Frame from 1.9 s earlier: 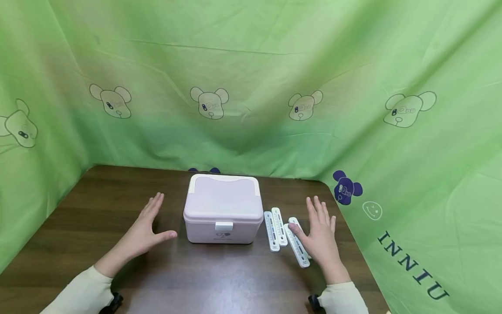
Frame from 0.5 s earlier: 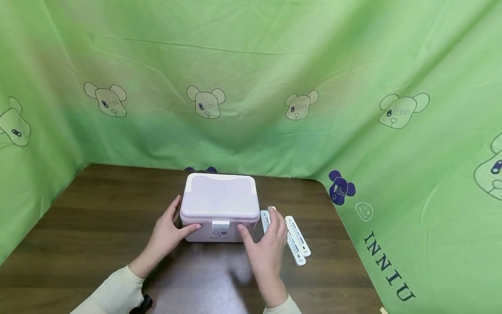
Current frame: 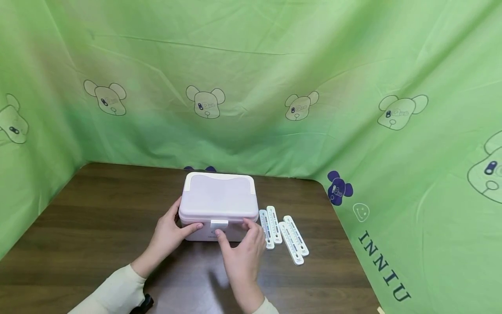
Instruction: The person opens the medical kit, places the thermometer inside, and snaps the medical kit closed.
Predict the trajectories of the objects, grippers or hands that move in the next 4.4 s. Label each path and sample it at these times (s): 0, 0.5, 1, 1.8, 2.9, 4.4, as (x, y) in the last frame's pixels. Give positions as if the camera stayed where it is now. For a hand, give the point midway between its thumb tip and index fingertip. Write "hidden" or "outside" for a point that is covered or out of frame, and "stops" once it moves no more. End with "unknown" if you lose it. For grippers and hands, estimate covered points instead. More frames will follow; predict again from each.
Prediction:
right hand: (244, 226) (234, 225) (235, 221) (236, 221) (234, 231) (263, 208)

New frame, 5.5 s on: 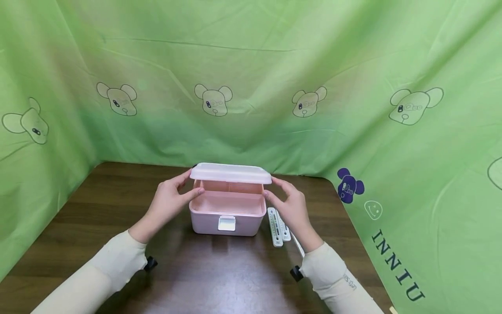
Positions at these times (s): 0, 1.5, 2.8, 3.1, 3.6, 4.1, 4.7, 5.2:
left hand: (211, 179) (215, 153) (213, 162) (213, 164) (213, 165) (212, 166) (210, 172) (210, 184)
right hand: (281, 185) (272, 164) (271, 170) (272, 171) (271, 173) (271, 173) (274, 177) (285, 187)

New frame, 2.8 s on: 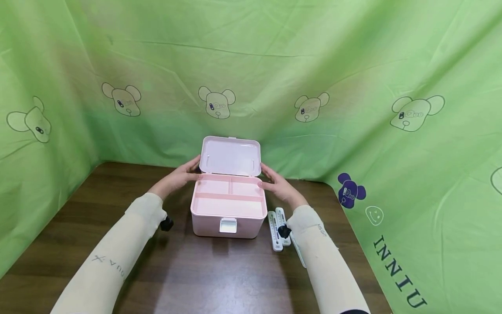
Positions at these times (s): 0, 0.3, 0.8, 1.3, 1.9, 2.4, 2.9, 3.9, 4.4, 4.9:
left hand: (215, 164) (215, 166) (215, 167) (214, 168) (212, 174) (212, 185) (215, 197) stops
right hand: (273, 173) (273, 174) (272, 176) (272, 176) (275, 179) (286, 190) (301, 205) (317, 239) (317, 246) (320, 247)

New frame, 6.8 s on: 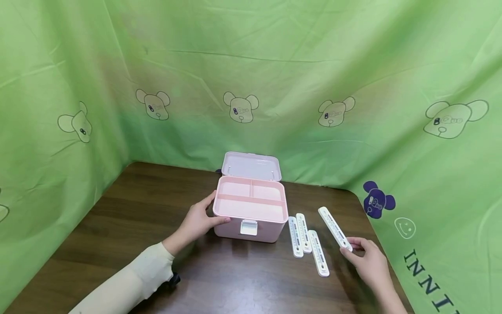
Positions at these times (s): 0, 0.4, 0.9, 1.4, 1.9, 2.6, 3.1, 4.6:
thermometer in white case: (336, 229) (332, 218) (317, 203) (299, 203) (283, 205) (272, 210) (267, 213) (240, 212)
right hand: (356, 244) (356, 231) (344, 214) (328, 209) (313, 206) (301, 208) (295, 213) (270, 213)

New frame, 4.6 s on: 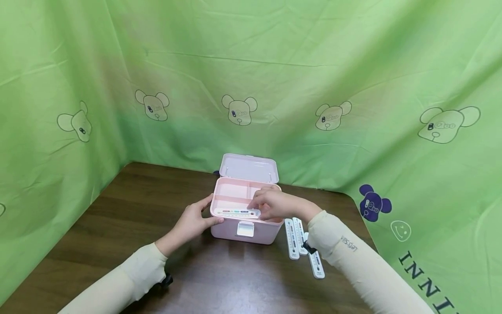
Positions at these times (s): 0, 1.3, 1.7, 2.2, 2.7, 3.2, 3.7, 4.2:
right hand: (267, 215) (290, 204) (313, 210) (329, 233) (333, 255) (332, 264) (329, 268) (332, 269)

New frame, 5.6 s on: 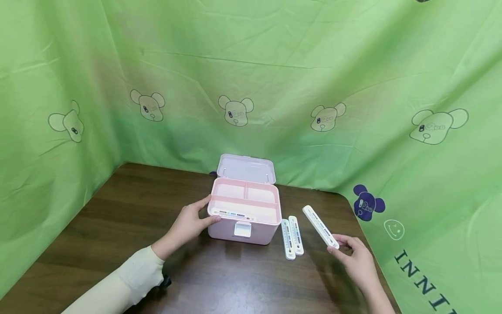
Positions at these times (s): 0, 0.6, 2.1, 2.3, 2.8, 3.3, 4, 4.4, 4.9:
thermometer in white case: (321, 228) (307, 209) (267, 208) (265, 207) (256, 205) (249, 206) (237, 207) stops
right hand: (342, 242) (335, 218) (296, 208) (295, 207) (284, 206) (277, 207) (266, 210) stops

